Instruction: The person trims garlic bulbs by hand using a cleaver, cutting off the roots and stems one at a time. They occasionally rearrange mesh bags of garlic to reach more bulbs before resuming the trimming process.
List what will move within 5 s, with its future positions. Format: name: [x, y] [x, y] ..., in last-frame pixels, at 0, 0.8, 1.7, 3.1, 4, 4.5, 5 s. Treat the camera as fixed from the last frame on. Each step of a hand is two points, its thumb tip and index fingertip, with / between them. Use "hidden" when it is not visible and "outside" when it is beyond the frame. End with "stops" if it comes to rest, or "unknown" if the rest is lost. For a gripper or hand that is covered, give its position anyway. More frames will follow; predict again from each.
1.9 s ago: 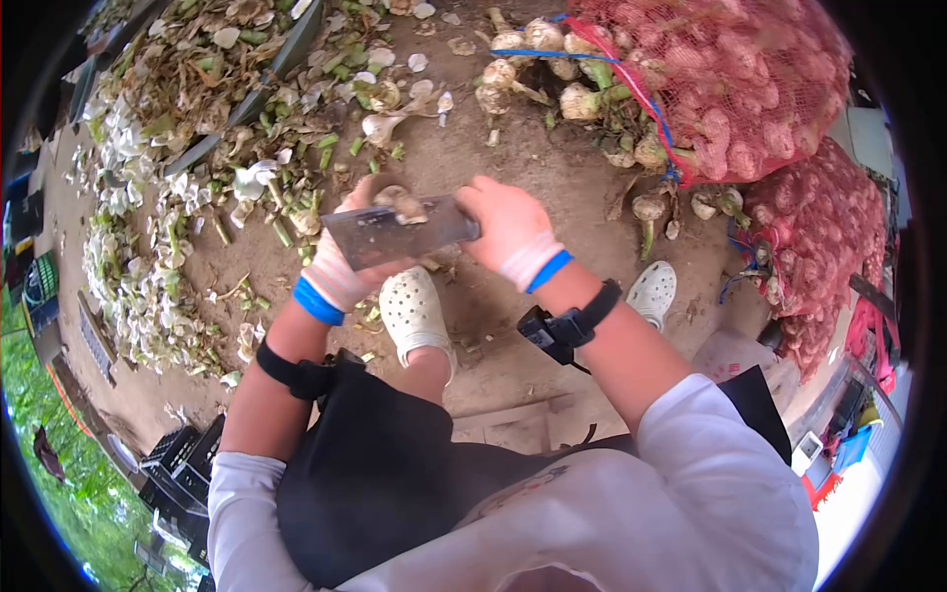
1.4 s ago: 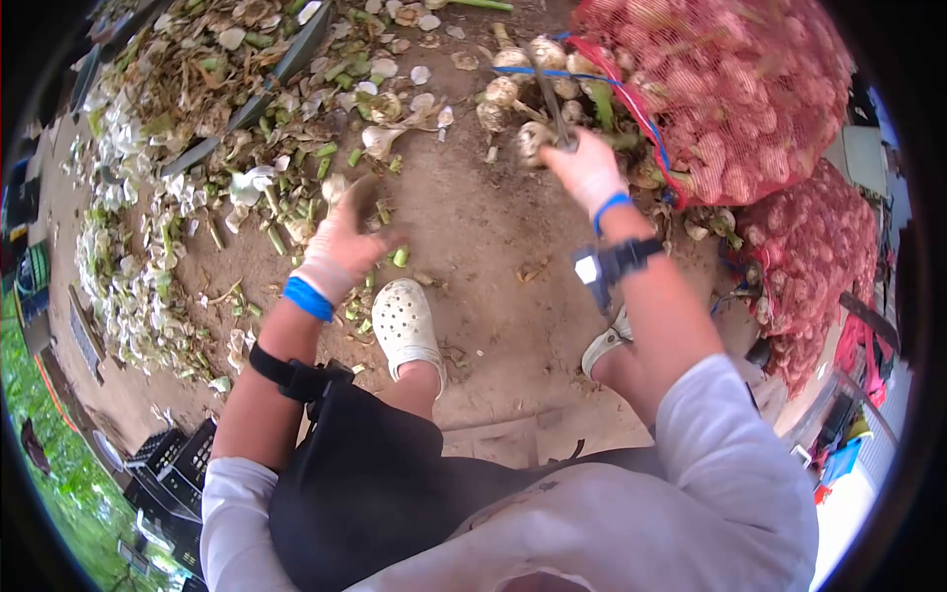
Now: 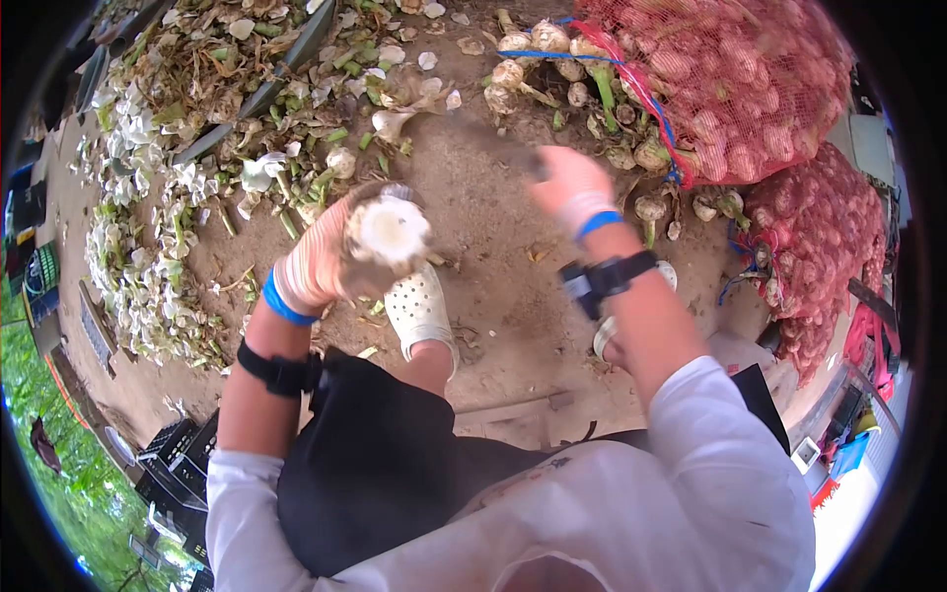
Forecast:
dark steel cleaver: [481, 142] [463, 136] [373, 208] [365, 207] [433, 93] [365, 38] [341, 220]
garlic bulb: [391, 229] [349, 159] hidden hidden hidden hidden hidden
garlic bulb: [507, 74] [507, 74] [395, 165] hidden hidden hidden hidden
garlic bulb: [500, 99] [500, 99] [500, 99] [389, 161] [354, 163] hidden hidden
garlic bulb: [395, 92] [395, 92] [395, 92] [395, 92] [395, 92] [359, 110] [365, 171]
left hand: [388, 187]/[412, 197] [380, 183]/[357, 160] [429, 173]/[394, 129] [414, 176]/[378, 122] [380, 171]/[344, 125] [308, 150]/[323, 148] [341, 154]/[349, 142]
right hand: [515, 191]/[524, 175] [511, 162]/[516, 154] [444, 193]/[447, 174] [435, 199]/[436, 176] [426, 179]/[438, 180] [352, 112]/[356, 104] [409, 209]/[410, 184]

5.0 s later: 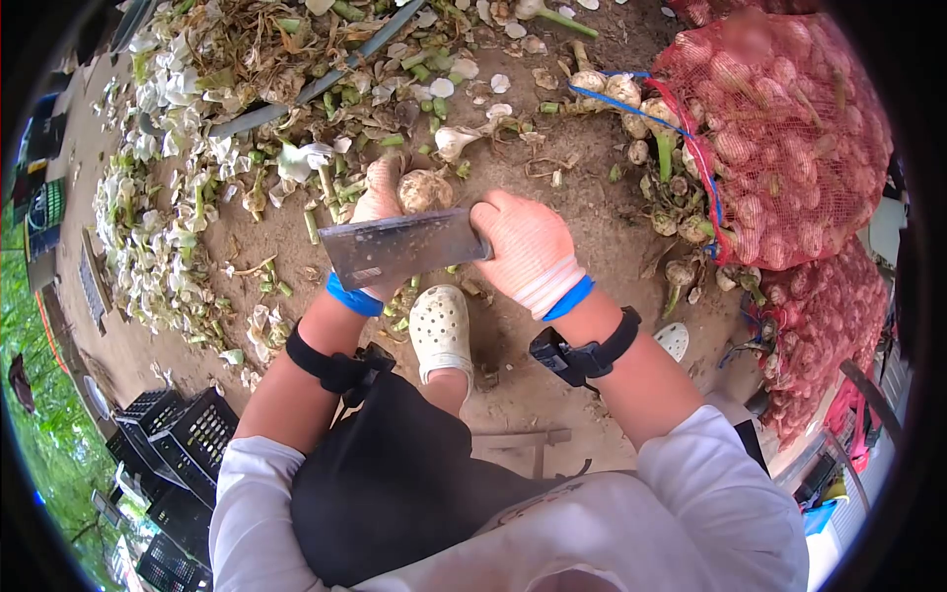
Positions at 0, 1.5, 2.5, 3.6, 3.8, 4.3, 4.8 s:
dark steel cleaver: [402, 246] [552, 197] [589, 165] [430, 106] [532, 102] [491, 242] [447, 255]
garlic bulb: [658, 114] [501, 203] [481, 223] hidden hidden hidden hidden
garlic bulb: [623, 92] [623, 92] [623, 92] [623, 92] [623, 92] [469, 207] [464, 204]
left hand: [413, 174]/[421, 162] [474, 220]/[488, 203] [515, 301]/[498, 185] [406, 208]/[395, 156] [406, 215]/[409, 180] [470, 178]/[497, 201] [514, 275]/[480, 177]
right hand: [476, 250]/[482, 224] [522, 274]/[516, 264] [545, 235]/[542, 229] [458, 150]/[472, 137] [555, 127]/[570, 117] [494, 314]/[485, 288] [512, 282]/[524, 257]

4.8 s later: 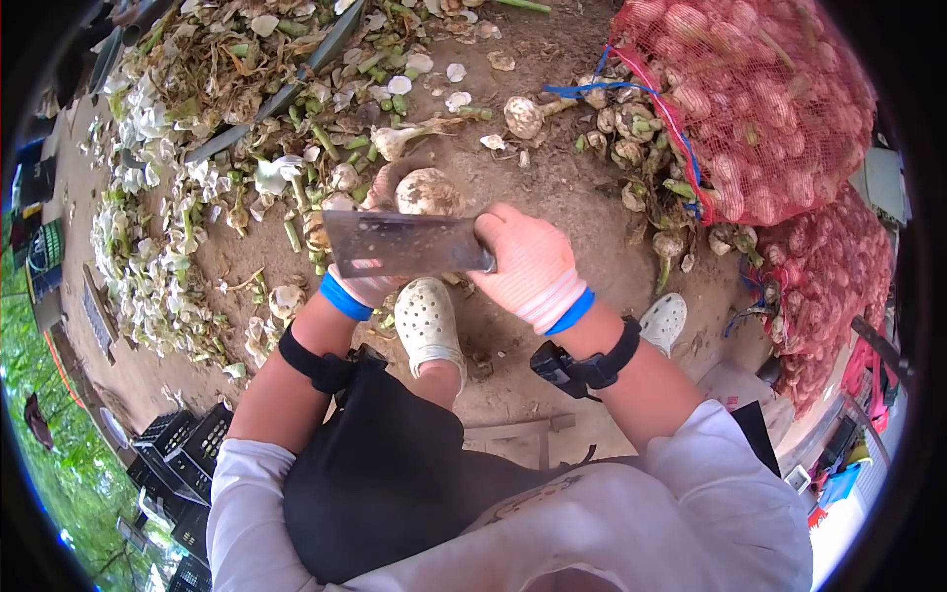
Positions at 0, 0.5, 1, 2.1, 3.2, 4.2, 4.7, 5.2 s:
dark steel cleaver: [404, 244] [547, 154] [488, 167] [393, 251] [544, 212] [412, 250] [548, 192] [519, 160]
garlic bulb: [522, 115] [522, 115] [522, 115] [407, 191] [386, 190] hidden hidden hidden
garlic bulb: hidden hidden [595, 88] [595, 88] [595, 88] [431, 196] [414, 216] [437, 213]
left hand: [459, 254]/[423, 163] [434, 221]/[446, 174] [428, 210]/[436, 188] [436, 220]/[395, 151] [407, 205]/[394, 181] [470, 233]/[437, 165] [449, 241]/[426, 174] [452, 220]/[444, 191]
right hand: [472, 264]/[481, 237] [517, 223]/[513, 224] [486, 218]/[496, 197] [461, 260]/[469, 233] [573, 240]/[586, 231] [490, 249]/[494, 228] [533, 224]/[541, 215] [470, 228]/[469, 224]

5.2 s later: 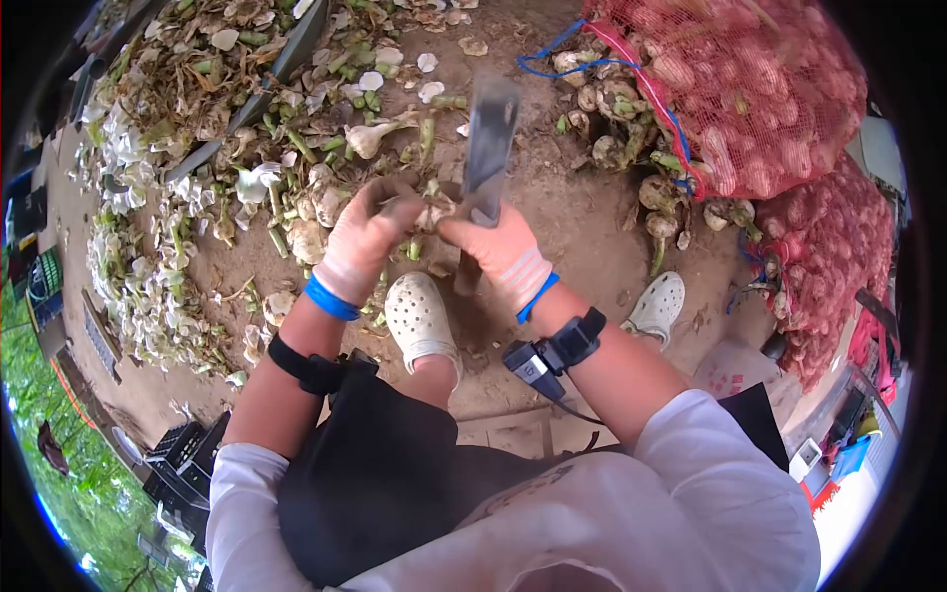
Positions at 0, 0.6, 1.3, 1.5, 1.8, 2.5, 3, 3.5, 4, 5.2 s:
dark steel cleaver: [490, 148] [514, 152] [374, 263] [380, 258] [441, 231] [539, 144] outside [554, 142] [531, 145] [373, 232]
garlic bulb: [414, 209] [409, 218] [405, 196] [405, 203] [403, 221] [347, 163] hidden hidden hidden hidden
garlic bulb: hidden hidden hidden hidden hidden [592, 102] outside hidden hidden hidden
garlic bulb: hidden hidden hidden hidden hidden hidden hidden [610, 104] [495, 179] [387, 188]
left hand: [424, 216]/[416, 186] [426, 235]/[435, 203] [441, 224]/[410, 162] [439, 238]/[416, 171] [417, 283]/[427, 217] [325, 179]/[297, 146] [366, 201]/[353, 171] [380, 216]/[370, 188] [443, 215]/[415, 167] [425, 230]/[386, 152]
right hand: [443, 223]/[444, 218] [486, 226]/[479, 224] [451, 259]/[454, 229] [463, 259]/[464, 229] [499, 235]/[504, 213] [580, 166]/[581, 148] outside [590, 177]/[601, 157] [512, 201]/[525, 188] [449, 235]/[454, 214]

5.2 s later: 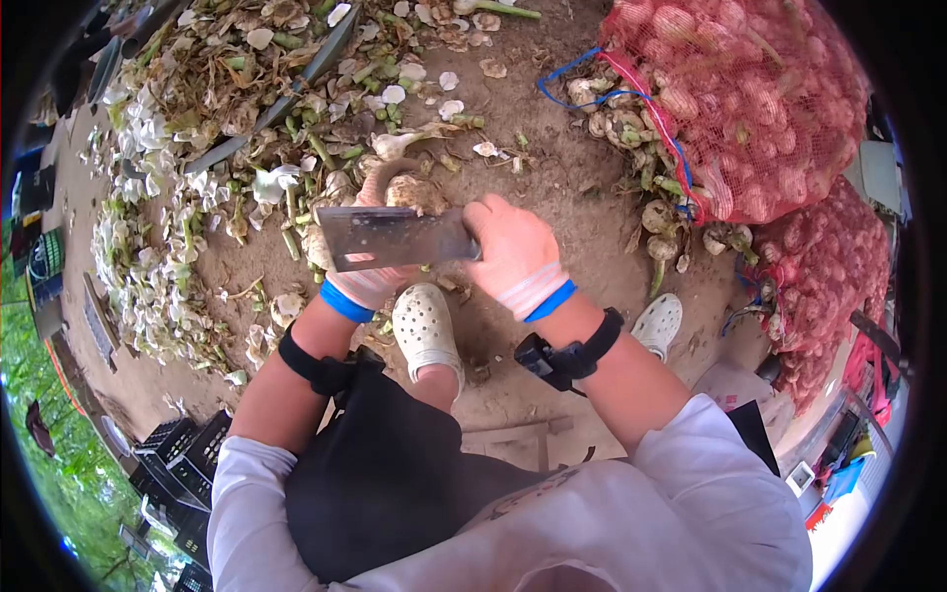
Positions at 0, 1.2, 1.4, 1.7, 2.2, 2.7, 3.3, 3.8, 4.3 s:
dark steel cleaver: [395, 238] [769, 408] [827, 468] [773, 476] [762, 441] hidden hidden hidden hidden
shiny steel cleaver: hidden hidden hidden hidden hidden hidden [799, 459] [841, 487] [844, 487]
garlic bulb: [414, 197] [795, 412] hidden hidden hidden hidden hidden hidden hidden
left hand: [448, 239]/[415, 163] [786, 518]/[813, 445] [773, 468]/[817, 377] [529, 239]/[506, 29] [704, 456]/[712, 440] [634, 458]/[635, 446] [653, 458]/[664, 453] [662, 455]/[655, 433] [661, 433]/[667, 421]
right hand: [467, 246]/[473, 226] [761, 430]/[766, 396] [805, 489]/[817, 463] [757, 500]/[765, 492] [754, 459]/[758, 451] [742, 417]/[742, 411] [781, 499]/[792, 488] [791, 532]/[803, 508] [803, 540]/[798, 505]

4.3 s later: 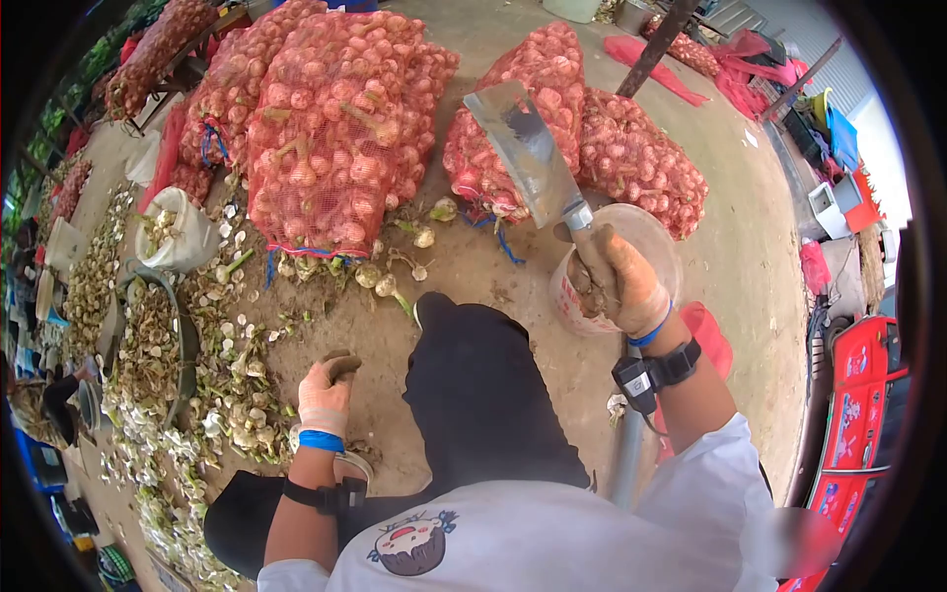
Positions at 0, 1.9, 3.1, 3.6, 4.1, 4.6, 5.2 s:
shiny steel cleaver: [525, 152] hidden [330, 293] [316, 353] [311, 279] [333, 333] [325, 285]
garlic bulb: hidden [196, 203] [288, 314] [290, 319] [296, 317] [320, 335] [269, 396]
garlic bulb: hidden hidden [356, 273] [356, 273] [356, 273] [356, 273] [336, 316]
red mesh bag of garlic: [329, 136] [294, 157] [325, 206] stops
left hand: [348, 370]/[350, 361] [204, 249]/[280, 184] [311, 320]/[289, 315] [286, 328]/[296, 323] [330, 322]/[304, 315] [337, 334]/[336, 338] [324, 329]/[343, 328]
right hand: [620, 224]/[561, 239] [226, 26]/[226, 47] [360, 291]/[355, 276] [341, 323]/[331, 311] [338, 305]/[346, 300] [359, 312]/[364, 308] [345, 306]/[346, 296]

